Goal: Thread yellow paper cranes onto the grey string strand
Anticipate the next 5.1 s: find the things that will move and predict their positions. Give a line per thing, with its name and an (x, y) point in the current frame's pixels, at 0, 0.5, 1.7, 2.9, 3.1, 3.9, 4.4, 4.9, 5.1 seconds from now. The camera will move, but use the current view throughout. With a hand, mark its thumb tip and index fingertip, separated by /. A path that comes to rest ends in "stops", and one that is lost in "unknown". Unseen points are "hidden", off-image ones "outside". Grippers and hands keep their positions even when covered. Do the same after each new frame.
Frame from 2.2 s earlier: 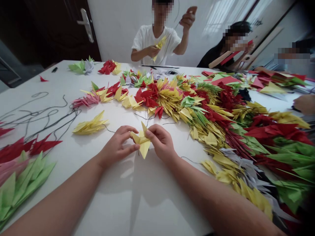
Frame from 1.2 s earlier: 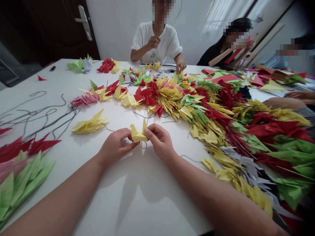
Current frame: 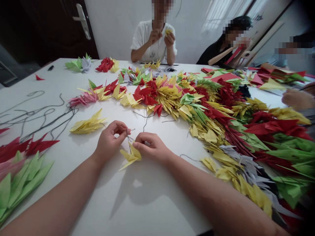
yellow paper crane: (132, 157) (137, 158) (138, 150) (136, 150) (136, 150) (135, 149) (135, 149) (143, 145) (145, 143)
grey string strand: (130, 141) (130, 141) (110, 129) (110, 129) (111, 129) (111, 129) (111, 129) (112, 129) (117, 128)
left hand: (130, 131)/(125, 129) (134, 133)/(129, 133) (137, 138)/(136, 137) (138, 137)/(135, 141) stops
right hand: (133, 143)/(142, 149) (131, 143)/(132, 147) (137, 134)/(138, 139) (133, 139)/(136, 144) (133, 139)/(136, 144) (133, 140)/(135, 144) (133, 139)/(135, 143) (146, 124)/(146, 130) (146, 124)/(146, 130)

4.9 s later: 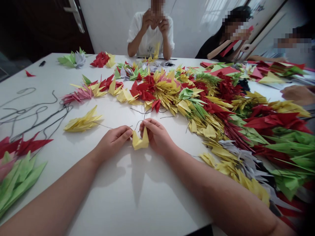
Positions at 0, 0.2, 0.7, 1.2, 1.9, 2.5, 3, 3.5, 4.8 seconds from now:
yellow paper crane: (140, 142) (142, 140) (142, 140) (138, 141) (134, 139) (138, 130) (128, 138) (126, 138) (123, 130)
strung bunch of yellow paper cranes: (84, 122) (84, 122) (84, 122) (84, 122) (84, 122) (84, 122) (90, 125) (91, 126) (94, 130)
grey string strand: (107, 127) (113, 125) (111, 126) (145, 130) (146, 124) (149, 118) (141, 135) (136, 131) (151, 127)
thin metal needle: hidden hidden hidden hidden hidden hidden (147, 130) hidden (137, 136)
left hand: (132, 130)/(132, 138) (133, 132)/(133, 138) (136, 139)/(136, 138) (131, 132)/(131, 136) (142, 164)/(138, 131) (131, 132)/(133, 132) (118, 129)/(122, 133) (120, 127)/(125, 133) (123, 127)/(123, 124)
right hand: (143, 121)/(143, 127) (143, 121)/(143, 127) (142, 121)/(143, 127) (152, 113)/(152, 118) (154, 112)/(155, 116) (154, 112)/(154, 117) (145, 118)/(146, 123) (137, 128)/(140, 132) (165, 110)/(174, 99)

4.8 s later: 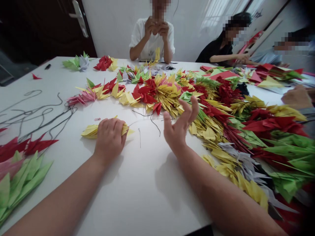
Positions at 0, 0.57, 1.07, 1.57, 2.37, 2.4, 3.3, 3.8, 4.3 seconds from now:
yellow paper crane: (126, 131) (134, 136) (136, 134) (135, 137) (136, 139) (136, 140) (136, 140) (136, 140) (136, 142)
strung bunch of yellow paper cranes: (99, 131) (105, 132) (105, 135) (106, 136) (108, 136) stops
thin metal needle: (140, 138) (161, 204) hidden hidden hidden hidden hidden hidden hidden
left hand: (126, 129)/(126, 126) (131, 135)/(135, 131) (136, 136)/(135, 131) (139, 138)/(136, 132) (140, 140)/(136, 135) (140, 141)/(136, 135) (141, 142)/(135, 135) (142, 141)/(135, 135) (144, 146)/(135, 134)
right hand: (167, 113)/(175, 103) (131, 127)/(131, 124) (130, 138)/(131, 130) (265, 225)/(246, 235) outside/(136, 233) outside (167, 204)/(163, 186) unknown

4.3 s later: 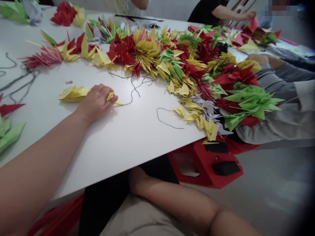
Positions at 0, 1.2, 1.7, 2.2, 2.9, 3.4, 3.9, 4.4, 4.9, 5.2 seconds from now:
yellow paper crane: (113, 100) hidden hidden (113, 101) (109, 92) (95, 90) (106, 93) (109, 88) (110, 88) (113, 86)
strung bunch of yellow paper cranes: (80, 94) hidden hidden (85, 98) (78, 90) (73, 90) (71, 94) (83, 89) (91, 92) (90, 92)
grey string strand: (132, 94) (132, 94) (132, 94) (132, 94) (131, 82) (113, 97) (129, 80) (129, 81) (128, 85) (128, 95)
right hand: (118, 176)/(119, 174) (139, 196)/(140, 196) (146, 191)/(148, 194) (146, 187)/(143, 187) (115, 84)/(114, 82) (114, 88)/(128, 97) (104, 85)/(110, 97) (115, 87)/(118, 95) (118, 86)/(121, 92) (122, 84)/(125, 88)

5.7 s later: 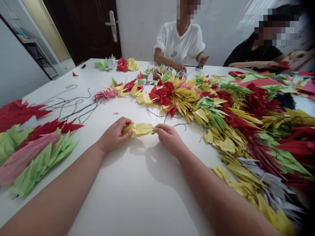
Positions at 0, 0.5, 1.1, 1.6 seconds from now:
yellow paper crane: (145, 129) (140, 132) (136, 130) (135, 130)
grey string strand: (164, 121) (164, 123) (155, 125) (156, 124)
left hand: (132, 130)/(132, 125) (142, 138)/(140, 127) (138, 134)/(137, 126) (127, 124)/(126, 112)
right hand: (153, 128)/(153, 134) (146, 132)/(148, 139) (162, 120)/(164, 128) (170, 117)/(169, 126)

